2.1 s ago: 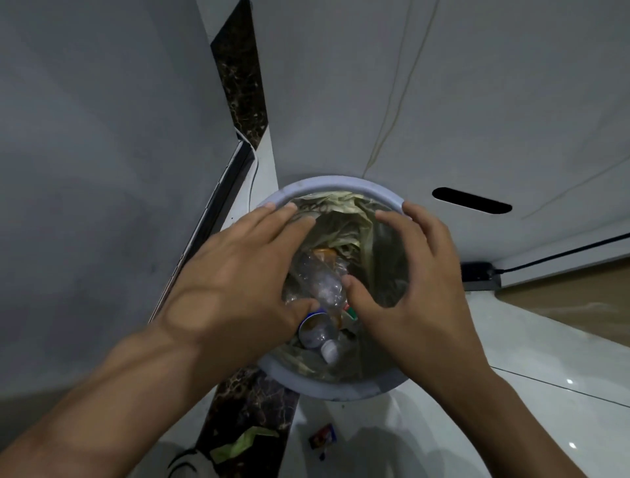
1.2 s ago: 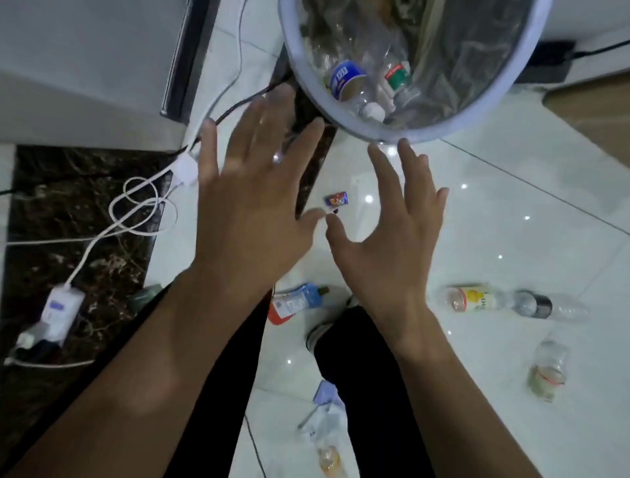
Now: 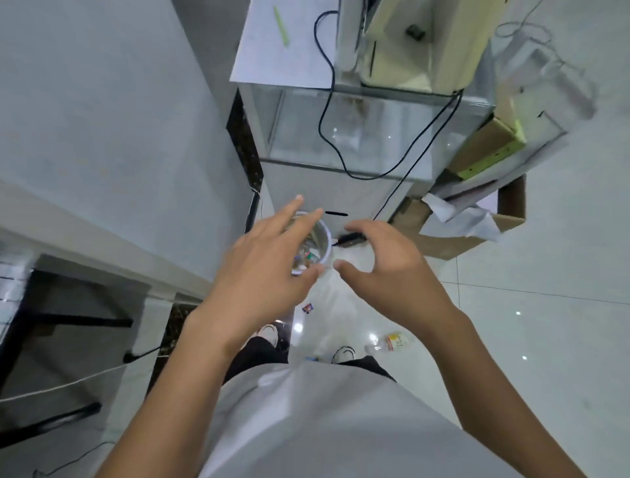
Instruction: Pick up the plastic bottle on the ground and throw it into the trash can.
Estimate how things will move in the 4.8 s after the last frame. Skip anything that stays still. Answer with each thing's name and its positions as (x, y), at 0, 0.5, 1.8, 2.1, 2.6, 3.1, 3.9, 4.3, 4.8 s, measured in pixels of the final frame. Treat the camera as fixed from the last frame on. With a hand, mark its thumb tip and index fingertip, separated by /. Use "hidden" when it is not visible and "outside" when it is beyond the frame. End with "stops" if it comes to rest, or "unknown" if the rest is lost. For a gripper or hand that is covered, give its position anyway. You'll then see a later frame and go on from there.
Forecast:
left hand: (323, 261)/(323, 203) (290, 238)/(307, 164) outside outside outside outside unknown
right hand: (337, 260)/(344, 225) (303, 231)/(341, 182) outside outside outside outside outside outside outside

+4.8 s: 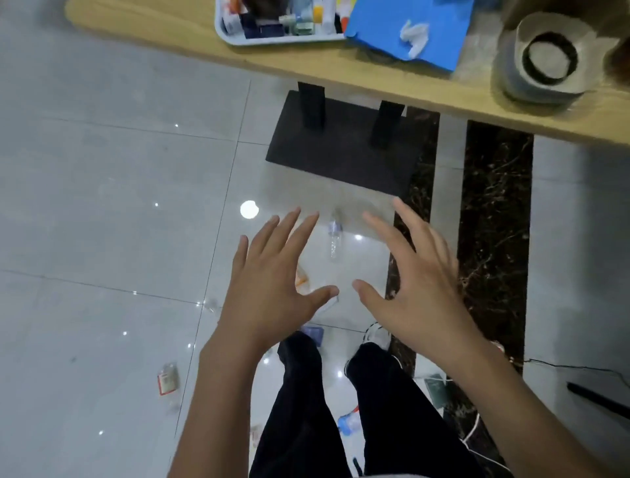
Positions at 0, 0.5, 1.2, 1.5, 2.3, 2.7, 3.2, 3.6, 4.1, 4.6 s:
clear bottle with white and blue label: (336, 237) (336, 237) (336, 237) (336, 237) (321, 224) (317, 227) (294, 239) (290, 245) (301, 248) (268, 255)
left hand: (340, 282)/(314, 207) (326, 285)/(314, 254) (308, 266)/(306, 239) (305, 254)/(303, 226) (305, 254)/(298, 226) (300, 253)/(289, 231) (302, 240)/(302, 234) (294, 254)/(281, 248) (302, 255)/(293, 251) (271, 265)/(260, 253)
right hand: (352, 281)/(362, 214) (330, 274)/(338, 245) (315, 258)/(316, 235) (309, 241)/(310, 217) (318, 238)/(320, 213) (312, 240)/(320, 212) (306, 257)/(300, 236) (317, 250)/(314, 230) (324, 257)/(323, 235) (300, 261)/(295, 227)

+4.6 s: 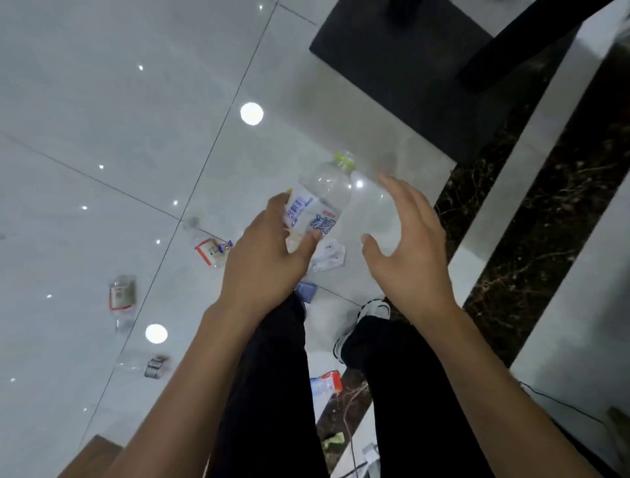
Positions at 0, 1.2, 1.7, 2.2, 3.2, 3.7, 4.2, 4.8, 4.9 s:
clear bottle with white and blue label: (315, 209) hidden hidden hidden outside outside outside outside outside

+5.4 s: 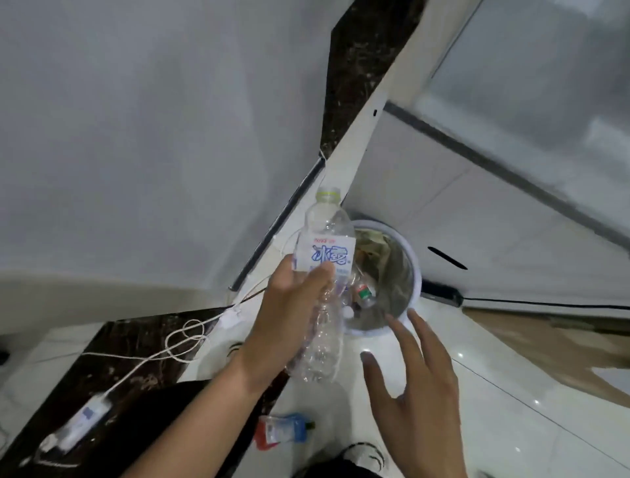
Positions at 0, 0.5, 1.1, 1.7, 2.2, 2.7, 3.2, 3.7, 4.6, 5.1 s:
clear bottle with white and blue label: (323, 281) (317, 296) (329, 284) (393, 279) (390, 291) (374, 288) (374, 288) (374, 288) hidden hidden
left hand: (330, 263)/(330, 255) (330, 283)/(337, 282) (336, 271)/(341, 269) (357, 309)/(355, 264) (356, 314)/(364, 266) (353, 313)/(365, 266) (325, 314)/(334, 282) (313, 380)/(321, 333) unknown
right hand: (367, 355)/(382, 318) (374, 302)/(369, 282) (379, 321)/(375, 298) (384, 307)/(406, 279) (380, 306)/(394, 282) (365, 303)/(383, 275) (347, 330)/(364, 298) (335, 395)/(365, 348) unknown

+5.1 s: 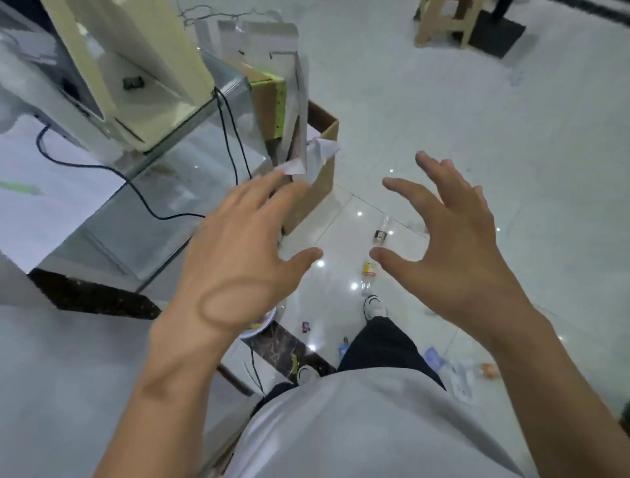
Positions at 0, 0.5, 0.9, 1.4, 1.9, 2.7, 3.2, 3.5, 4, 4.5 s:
left hand: (325, 248)/(311, 174) (514, 267)/(560, 170) (629, 224)/outside outside outside (546, 41)/(534, 9) (533, 79)/(498, 68) (484, 142)/(459, 133) (449, 200)/(431, 190) (452, 198)/(436, 187)
right hand: (370, 247)/(384, 179) (525, 286)/(587, 219) (626, 246)/outside outside outside (587, 40)/(580, 9) (557, 60)/(536, 48) (505, 137)/(489, 128) (443, 199)/(435, 191) (437, 229)/(428, 214)

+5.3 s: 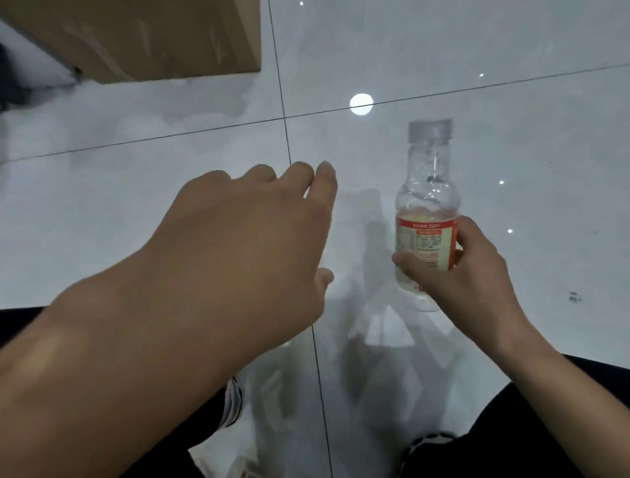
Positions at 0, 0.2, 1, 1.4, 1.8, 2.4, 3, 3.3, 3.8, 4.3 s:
white-capped bottle with red and cream label: (427, 219) (405, 217) outside hidden hidden hidden hidden hidden hidden hidden
left hand: (351, 253)/(357, 132) (364, 245)/(370, 136) (448, 245)/outside unknown
right hand: (397, 253)/(422, 227) (373, 255)/(404, 219) (576, 319)/outside unknown

